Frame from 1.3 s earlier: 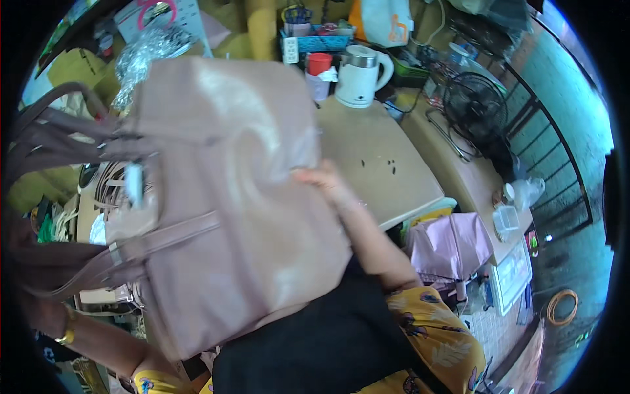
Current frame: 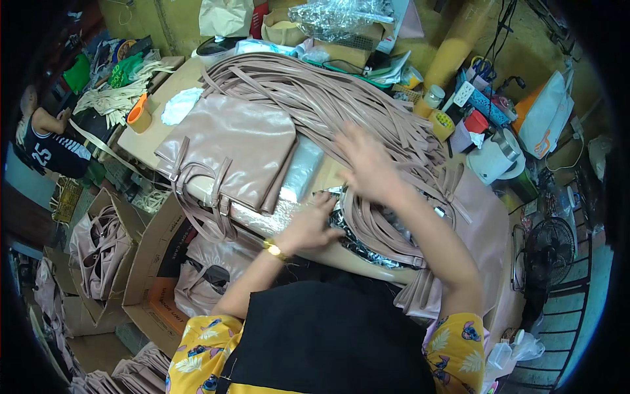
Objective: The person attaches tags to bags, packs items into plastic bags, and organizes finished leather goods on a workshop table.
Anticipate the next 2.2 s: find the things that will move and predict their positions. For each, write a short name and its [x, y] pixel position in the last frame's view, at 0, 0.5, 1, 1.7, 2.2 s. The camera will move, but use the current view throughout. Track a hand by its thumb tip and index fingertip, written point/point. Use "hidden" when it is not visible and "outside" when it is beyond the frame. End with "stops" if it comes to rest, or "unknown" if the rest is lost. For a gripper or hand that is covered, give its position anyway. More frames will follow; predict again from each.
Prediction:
large bundle of long pink leather straps: [320, 106] [324, 103] [328, 103] [322, 99] [323, 88]
left hand: [339, 230]/[333, 199] [333, 142]/[334, 146] [329, 134]/[333, 142] [315, 145]/[329, 146] [307, 72]/[342, 72]
right hand: [342, 173]/[340, 135] [374, 148]/[389, 124] [360, 90]/[383, 80] [372, 105]/[369, 89] [341, 126]/[352, 82]

